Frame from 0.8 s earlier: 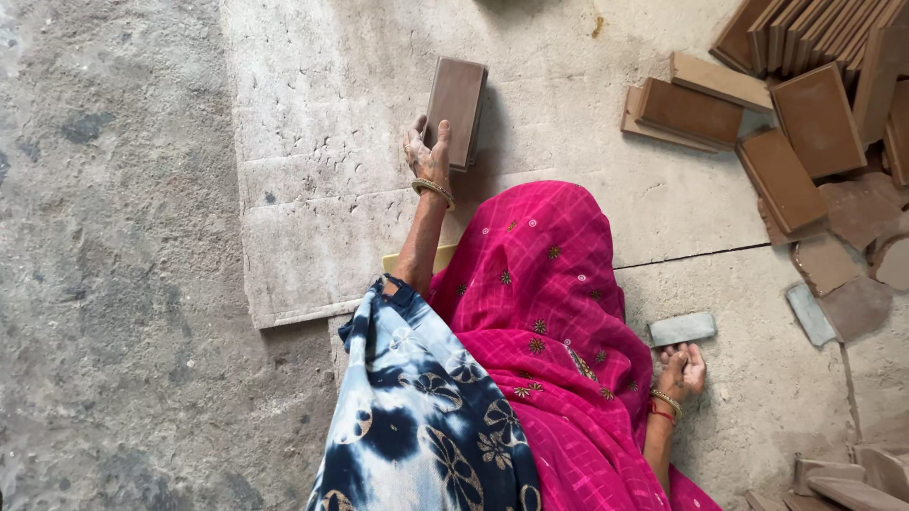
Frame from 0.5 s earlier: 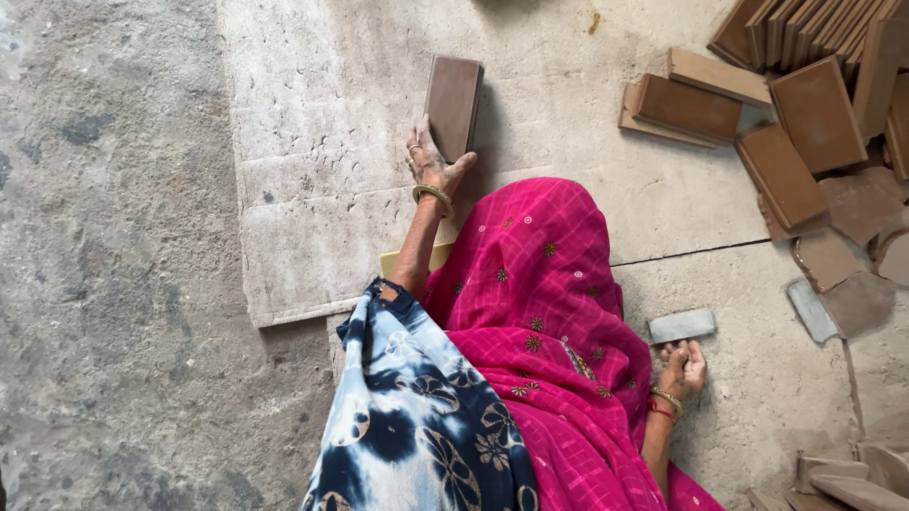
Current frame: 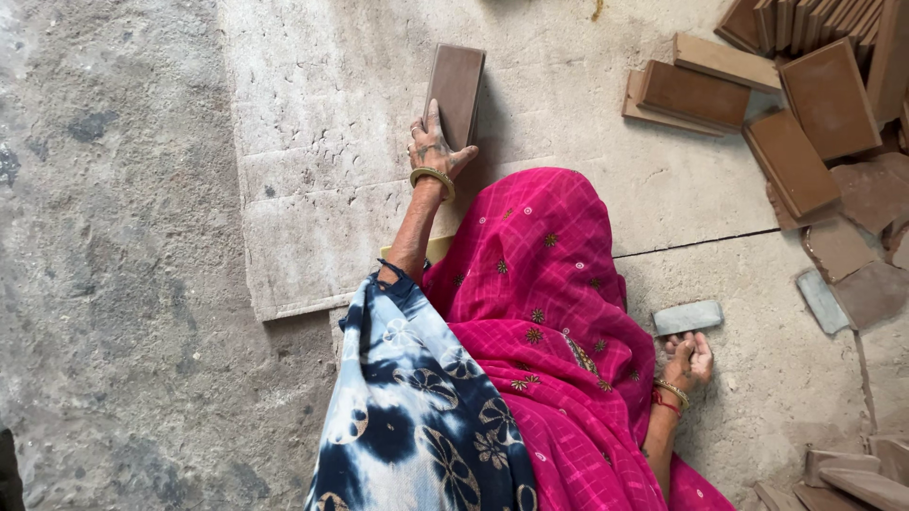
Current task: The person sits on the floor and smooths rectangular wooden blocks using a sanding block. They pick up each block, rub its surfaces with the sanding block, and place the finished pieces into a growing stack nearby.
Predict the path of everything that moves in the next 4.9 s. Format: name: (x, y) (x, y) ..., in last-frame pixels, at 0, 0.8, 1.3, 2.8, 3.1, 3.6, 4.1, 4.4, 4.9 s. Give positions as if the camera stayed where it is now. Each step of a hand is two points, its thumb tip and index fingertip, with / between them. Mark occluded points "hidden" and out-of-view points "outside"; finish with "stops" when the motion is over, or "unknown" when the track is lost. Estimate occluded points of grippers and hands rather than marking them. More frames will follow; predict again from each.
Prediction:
left hand: (480, 150)/(429, 89) (507, 127)/(454, 42) (488, 133)/(454, 45) (498, 96)/(438, 47) (472, 60)/(406, 36) (631, 107)/(625, 74) (721, 98)/(737, 43) (730, 76)/(730, 48) (710, 47)/(713, 27)
right hand: (695, 327)/(706, 324) (694, 327)/(705, 324) (691, 328)/(699, 326) (690, 327)/(697, 326) (689, 329)/(696, 326) (690, 326)/(698, 323) (675, 342)/(681, 342) (668, 351)/(673, 352) (668, 352)/(674, 353)

